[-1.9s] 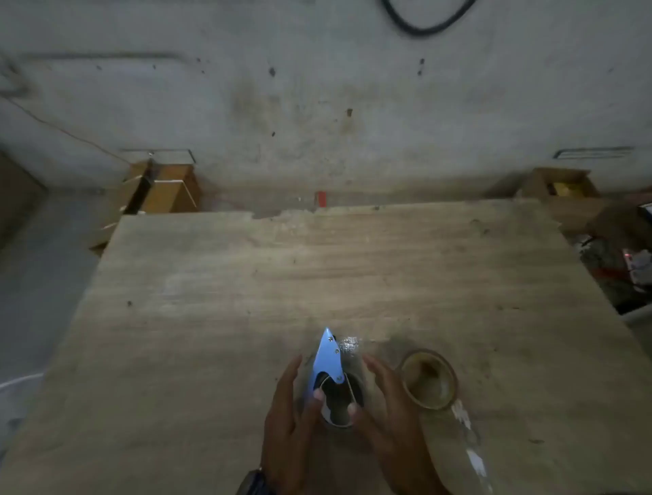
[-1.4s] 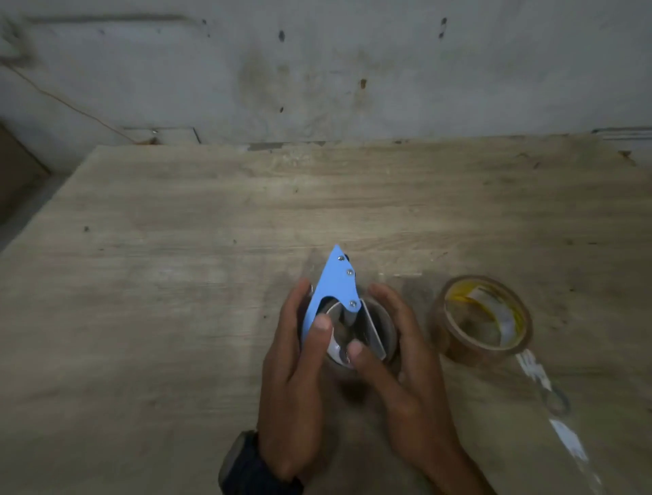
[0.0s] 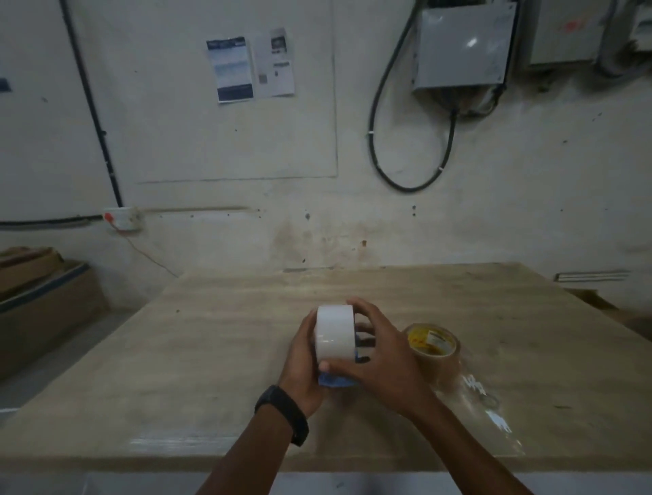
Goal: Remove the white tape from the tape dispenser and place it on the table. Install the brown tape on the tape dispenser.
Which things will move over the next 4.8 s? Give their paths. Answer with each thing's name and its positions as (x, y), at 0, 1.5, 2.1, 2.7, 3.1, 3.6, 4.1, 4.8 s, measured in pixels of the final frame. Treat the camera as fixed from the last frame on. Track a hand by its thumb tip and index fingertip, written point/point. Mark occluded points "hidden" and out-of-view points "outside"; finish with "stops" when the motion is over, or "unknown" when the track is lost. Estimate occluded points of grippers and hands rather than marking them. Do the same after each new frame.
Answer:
blue tape dispenser: (334, 379) (331, 329) (327, 325) (337, 323) (413, 293) (463, 300) (487, 302) (384, 309)
white tape roll: (336, 335) (347, 319) (360, 313) (452, 298) (500, 305) (582, 329) (585, 337) (584, 345)
left hand: (317, 313)/(351, 324) (321, 302)/(342, 311) (311, 302)/(325, 304) (321, 299)/(343, 304) (401, 265)/(419, 282) (459, 273)/(476, 293) (481, 273)/(494, 292) (375, 281)/(392, 295)
right hand: (318, 367)/(347, 298) (343, 326)/(355, 296) (355, 320)/(372, 289) (448, 299)/(467, 277) (491, 302)/(513, 288) (559, 337)/(577, 326) (563, 334)/(610, 319) (410, 354)/(440, 316)

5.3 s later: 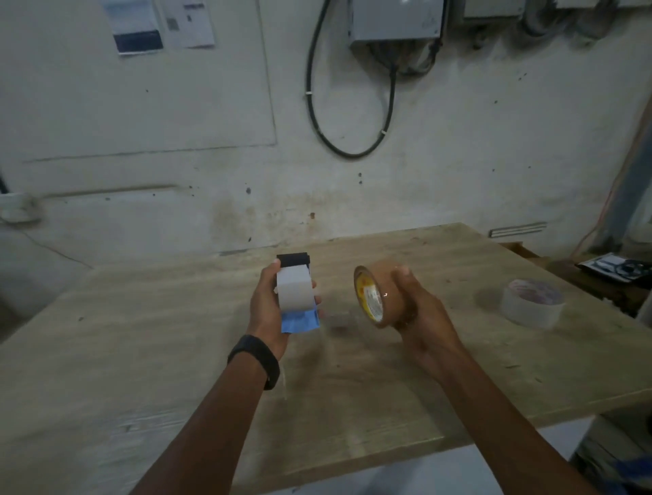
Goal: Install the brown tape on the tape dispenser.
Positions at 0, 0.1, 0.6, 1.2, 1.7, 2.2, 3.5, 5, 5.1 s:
blue tape dispenser: (295, 293) (286, 297) (283, 314) (287, 323) (285, 331) (287, 335) (272, 318) stops
brown tape roll: (381, 294) (377, 295) (349, 305) (341, 305) (344, 304) (341, 306) (370, 337) (356, 353) (355, 353)
left hand: (281, 264)/(308, 276) (272, 268)/(300, 280) (270, 286)/(298, 290) (286, 293)/(297, 298) (290, 298)/(289, 304) (288, 300)/(284, 313) (336, 292)/(343, 328) (335, 298)/(336, 328) (335, 299)/(335, 329)
right hand: (399, 269)/(380, 275) (398, 272)/(375, 274) (379, 282)/(350, 292) (353, 292)/(338, 306) (359, 292)/(342, 305) (357, 293)/(341, 309) (376, 289)/(358, 281) (359, 302)/(353, 282) (360, 302)/(354, 281)

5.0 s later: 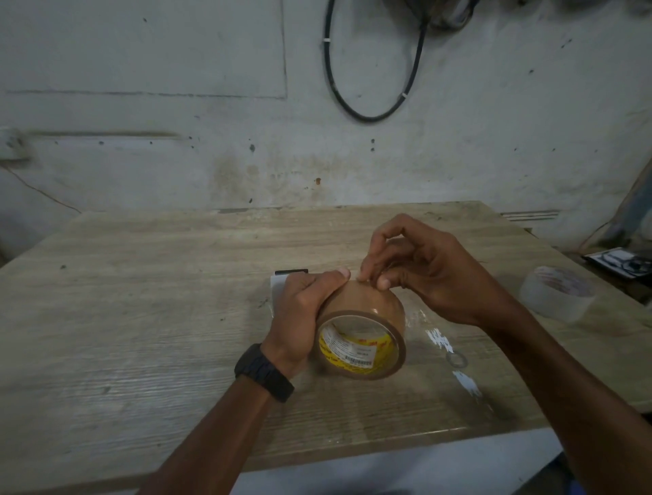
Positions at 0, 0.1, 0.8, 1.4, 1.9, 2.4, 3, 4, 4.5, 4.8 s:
brown tape roll: (361, 330) (360, 330) (357, 330) (358, 336) (357, 338) (359, 334) (363, 330) (354, 314) (350, 312) (349, 308)
left hand: (348, 269)/(347, 303) (348, 270)/(345, 304) (343, 271)/(339, 303) (350, 273)/(344, 308) (349, 276)/(350, 306) (346, 272)/(349, 302) (348, 272)/(347, 302) (329, 261)/(336, 287) (326, 261)/(325, 296) (322, 259)/(319, 297)
right hand: (376, 276)/(373, 252) (377, 277)/(375, 252) (383, 275)/(379, 262) (376, 289)/(365, 282) (372, 291)/(371, 294) (379, 289)/(373, 279) (382, 284)/(379, 287) (413, 285)/(409, 290) (431, 272)/(412, 278) (431, 272)/(421, 282)

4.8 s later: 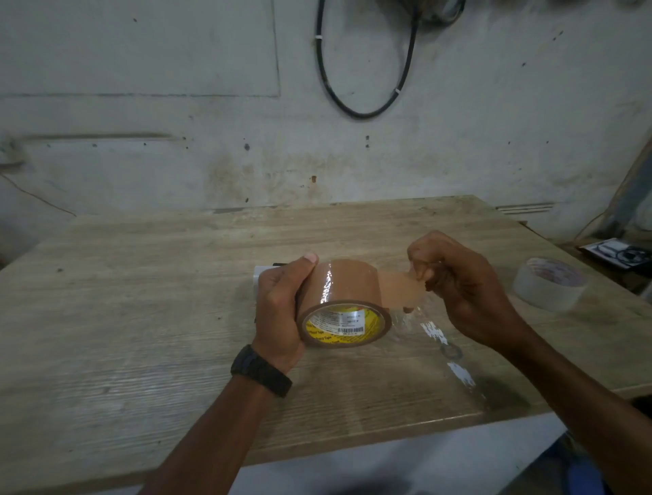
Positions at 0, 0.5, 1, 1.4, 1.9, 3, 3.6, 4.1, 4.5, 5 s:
blue tape dispenser: (260, 282) (260, 282) (260, 282) (260, 282) (280, 292) (304, 281) (281, 281) (273, 272) (265, 252) (272, 255)
brown tape roll: (343, 303) (358, 297) (365, 265) (400, 256) (365, 281) (359, 277) (330, 263) (310, 283) (296, 293) (297, 298)
left hand: (315, 255)/(313, 293) (331, 251)/(344, 287) (371, 278)/(366, 266) (328, 271)/(330, 262) (287, 259)/(275, 277) (314, 246)/(304, 251) (275, 227)/(281, 235) (258, 214)/(277, 228) (246, 214)/(278, 222) (262, 214)/(295, 229)
right hand: (423, 266)/(413, 276) (409, 254)/(406, 249) (414, 261)/(391, 274) (408, 271)/(406, 249) (370, 295)/(370, 271) (369, 269)/(361, 260) (343, 260)/(333, 250) (324, 273)/(308, 270) (313, 282)/(296, 286) (303, 297)/(303, 296)

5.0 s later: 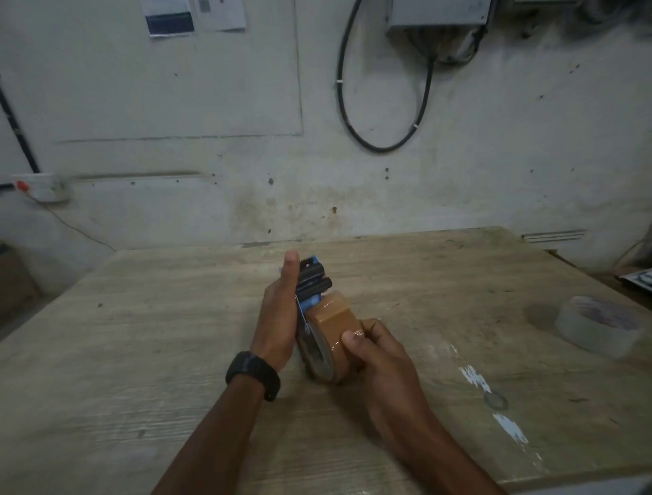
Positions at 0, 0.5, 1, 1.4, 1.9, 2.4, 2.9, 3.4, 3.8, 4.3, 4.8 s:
blue tape dispenser: (311, 298) (324, 312) (328, 315) (323, 315) (330, 320) (326, 318) (322, 320) (320, 322) (315, 323) stops
brown tape roll: (331, 340) (339, 353) (341, 359) (338, 359) (338, 363) (349, 364) (346, 363) stops
left hand: (298, 256)/(328, 268) (319, 282)/(331, 276) (325, 286)/(337, 279) (318, 283)/(335, 282) (322, 297)/(336, 288) (327, 290)/(341, 283) (325, 280)/(346, 282) (318, 279)/(348, 282) (322, 278)/(354, 281) stops
right hand: (338, 339)/(337, 337) (363, 299)/(350, 302) (349, 304)/(344, 313) (345, 301)/(334, 314) (342, 301)/(334, 315) (352, 281)/(344, 295) (360, 292)/(351, 297) (367, 298)/(354, 296) (362, 308)/(350, 293) (360, 287)/(350, 285) (352, 286)/(340, 281)

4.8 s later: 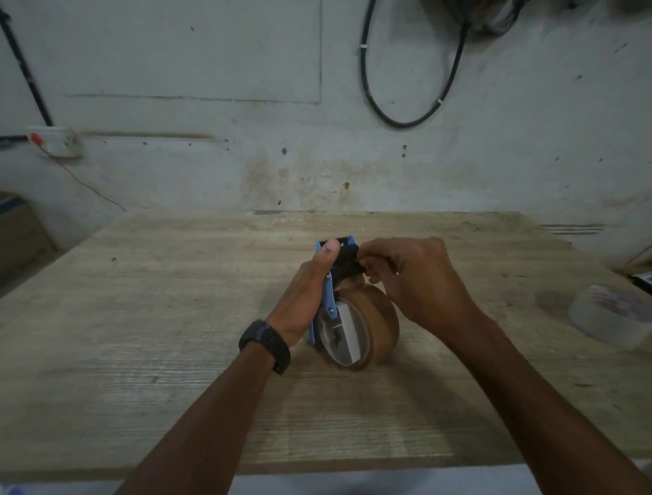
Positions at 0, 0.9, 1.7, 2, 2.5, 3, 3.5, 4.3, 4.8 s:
blue tape dispenser: (334, 286) (332, 291) (331, 273) (330, 272) (326, 274) (326, 277) (328, 270) (335, 252) (343, 256)
brown tape roll: (357, 326) (359, 331) (351, 312) (350, 309) (350, 311) (350, 312) (356, 308) (361, 282) (361, 281)
left hand: (338, 239)/(369, 246) (334, 239)/(368, 252) (333, 225)/(357, 236) (337, 224)/(365, 237) (334, 235)/(351, 243) (336, 232)/(358, 242) (331, 239)/(356, 247) (332, 228)/(331, 204) (332, 242)/(332, 236)
right hand: (368, 255)/(356, 249) (361, 268)/(351, 258) (361, 243)/(353, 243) (356, 257)/(350, 250) (354, 248)/(348, 239) (348, 250)/(341, 244) (356, 254)/(359, 251) (325, 281)/(364, 263) (326, 285)/(369, 268)

